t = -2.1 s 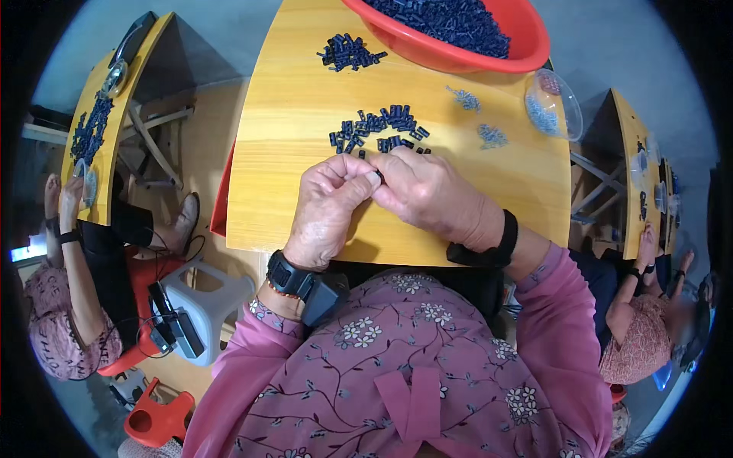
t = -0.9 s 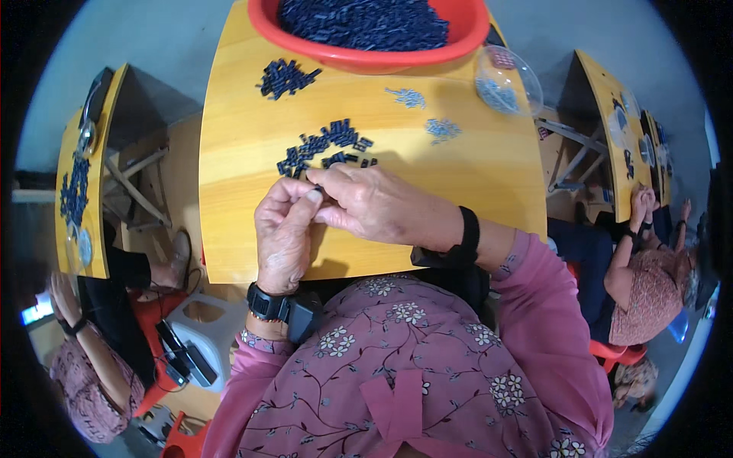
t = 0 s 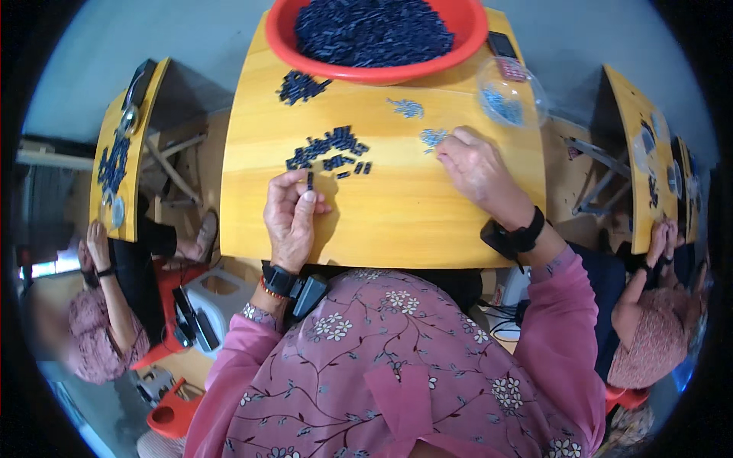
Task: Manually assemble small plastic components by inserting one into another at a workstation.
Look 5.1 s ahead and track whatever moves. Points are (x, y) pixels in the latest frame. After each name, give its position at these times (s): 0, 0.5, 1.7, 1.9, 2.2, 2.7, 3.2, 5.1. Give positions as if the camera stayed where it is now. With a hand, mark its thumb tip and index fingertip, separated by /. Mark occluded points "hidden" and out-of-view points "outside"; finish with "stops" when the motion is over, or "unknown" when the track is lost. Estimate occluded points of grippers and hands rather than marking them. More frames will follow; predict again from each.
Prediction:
small dark blue plastic piece: hidden hidden hidden hidden (296, 171) (291, 174) (291, 176) (323, 191)
left hand: (311, 190)/(305, 175) (307, 190)/(305, 180) (197, 222)/(192, 217) (222, 191)/(219, 183) (283, 181)/(290, 169) (290, 187)/(289, 183) (290, 183)/(281, 175) (318, 198)/(317, 192)
right hand: (448, 157)/(448, 157) (447, 157)/(448, 154) (436, 195)/(432, 191) (437, 194)/(435, 190) (438, 198)/(438, 193) (436, 198)/(436, 192) (436, 196)/(436, 191) (326, 185)/(325, 179)

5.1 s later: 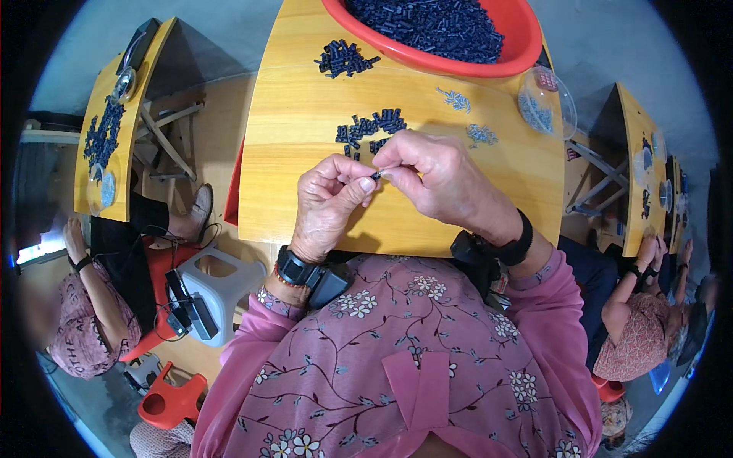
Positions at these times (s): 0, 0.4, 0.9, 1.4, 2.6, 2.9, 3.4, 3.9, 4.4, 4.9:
small dark blue plastic piece: (376, 175) (376, 175) (383, 180) (380, 174) (371, 166) (372, 174) (377, 197) (367, 179) stops
left hand: (370, 182)/(368, 176) (372, 181)/(367, 178) (380, 185)/(376, 179) (372, 177)/(373, 172) (364, 170)/(366, 169) (363, 176)/(367, 176) (373, 196)/(370, 198) (366, 180)/(366, 174) stops
right hand: (390, 171)/(392, 165) (394, 174)/(396, 170) (401, 179)/(397, 177) (400, 176)/(385, 169) (390, 173)/(383, 166) (388, 178)/(385, 173) (387, 202)/(391, 201) (437, 131)/(433, 125) (408, 138)/(408, 138) (408, 145)/(409, 143)

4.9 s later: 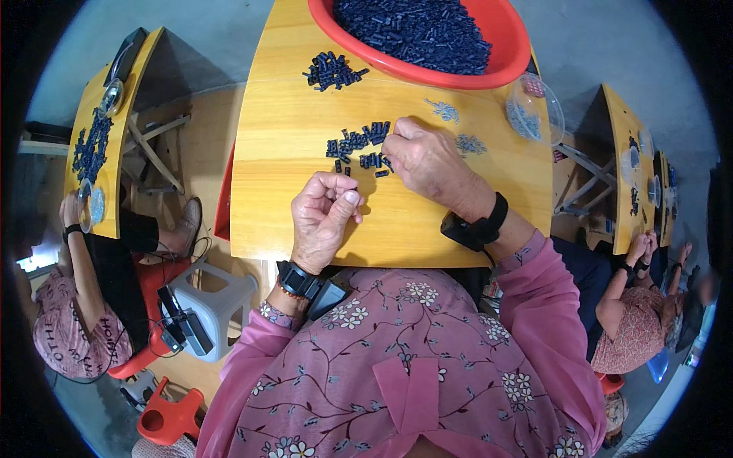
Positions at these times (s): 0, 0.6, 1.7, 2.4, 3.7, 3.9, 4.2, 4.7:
small dark blue plastic piece: (356, 190) (357, 188) (367, 192) hidden (379, 194) (373, 191) stops
small dark blue plastic insert: hidden (386, 177) (372, 189) hidden (381, 192) (376, 188) stops
left hand: (355, 193)/(353, 185) (355, 192)/(355, 185) (363, 197)/(364, 190) (361, 196)/(366, 199) (373, 199)/(378, 201) (370, 197)/(375, 198) (368, 195)/(370, 196) (363, 192)/(369, 195)
right hand: (397, 156)/(399, 155) (398, 181)/(396, 175) (388, 189)/(386, 189) (386, 198)/(372, 191) (377, 210)/(379, 188) (375, 207)/(374, 183) (372, 207)/(380, 198) (374, 204)/(371, 181)

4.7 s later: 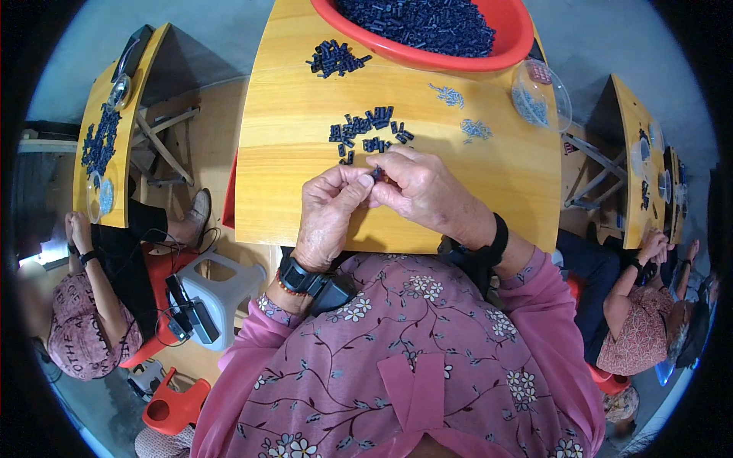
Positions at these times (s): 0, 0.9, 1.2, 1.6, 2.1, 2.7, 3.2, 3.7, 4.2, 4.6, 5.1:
small dark blue plastic piece: (376, 174) (367, 190) (206, 186) hidden hidden hidden hidden hidden hidden hidden hidden
small dark blue plastic insert: (378, 172) (370, 190) (206, 185) hidden hidden hidden hidden hidden hidden hidden hidden
small dark blue plastic piece: hidden hidden (345, 165) (345, 165) (345, 165) (345, 165) (345, 165) (343, 166) (348, 170) (368, 178) (377, 180)
left hand: (366, 177)/(371, 179) (365, 193)/(364, 196) (211, 191)/(206, 192) (203, 207)/(202, 211) (220, 209)/(231, 202) (198, 195)/(191, 193) (330, 170)/(334, 159) (333, 172)/(335, 163) (343, 171)/(345, 158) (351, 174)/(353, 171) (365, 180)/(363, 177)
right hand: (376, 188)/(373, 165) (369, 207)/(370, 187) (442, 183)/(443, 171) (505, 137)/(505, 128) (494, 140)/(494, 135) (498, 142)/(503, 142) (476, 175)/(477, 166) (466, 180)/(462, 174) (417, 178)/(413, 174) (387, 175)/(382, 171) (389, 177)/(386, 172)

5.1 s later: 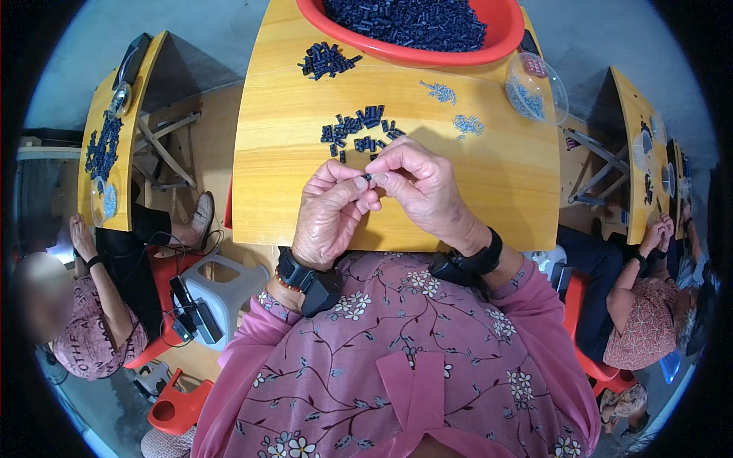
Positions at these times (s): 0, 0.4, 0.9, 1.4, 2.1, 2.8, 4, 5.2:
small dark blue plastic piece: (366, 177) (367, 177) hidden hidden (340, 162) (354, 177) (354, 173) (329, 171)
left hand: (356, 178)/(354, 175) (358, 181)/(353, 177) (359, 185)/(365, 180) (373, 181)/(379, 171) (336, 165)/(331, 158) (341, 178)/(343, 172) (347, 177)/(345, 172) (331, 177)/(326, 169)
right hand: (379, 174)/(376, 170) (387, 174)/(375, 165) (382, 168)/(363, 178) (397, 156)/(368, 169) (405, 159)/(382, 154) (393, 163)/(387, 166) (368, 170)/(365, 164) (373, 153)/(369, 147)

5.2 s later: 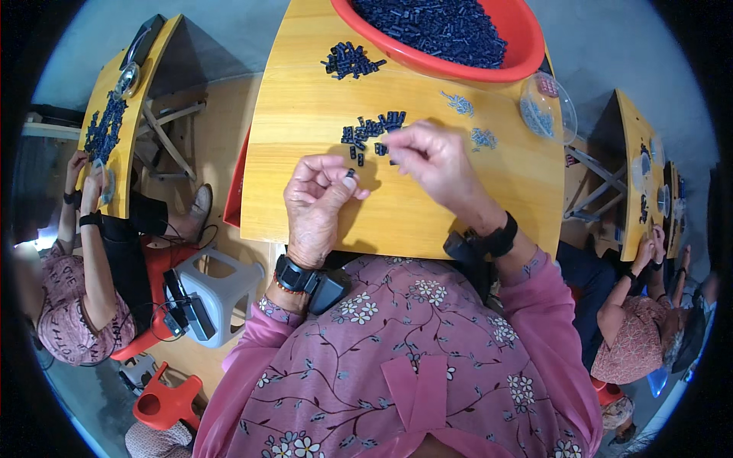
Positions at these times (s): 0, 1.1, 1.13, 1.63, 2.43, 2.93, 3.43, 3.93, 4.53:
small dark blue plastic piece: (350, 173) (337, 170) (336, 169) (339, 169) (376, 167) (391, 172) stops
small dark blue plastic insert: hidden (366, 119) (366, 119) (374, 129) (389, 151) (395, 165) stops
left hand: (351, 179)/(346, 171) (337, 174)/(335, 164) (337, 174)/(335, 165) (338, 173)/(337, 163) (368, 169)/(373, 160) (382, 174)/(389, 166) (383, 178)/(388, 171) (383, 179)/(388, 171) (390, 184)/(390, 171)
right hand: (394, 158)/(390, 152) (373, 108)/(373, 106) (373, 106)/(373, 103) (370, 113)/(369, 108) (397, 148)/(388, 143) (406, 160)/(401, 158) (402, 169)/(396, 167) (406, 173)/(405, 169) (406, 171)/(404, 166)

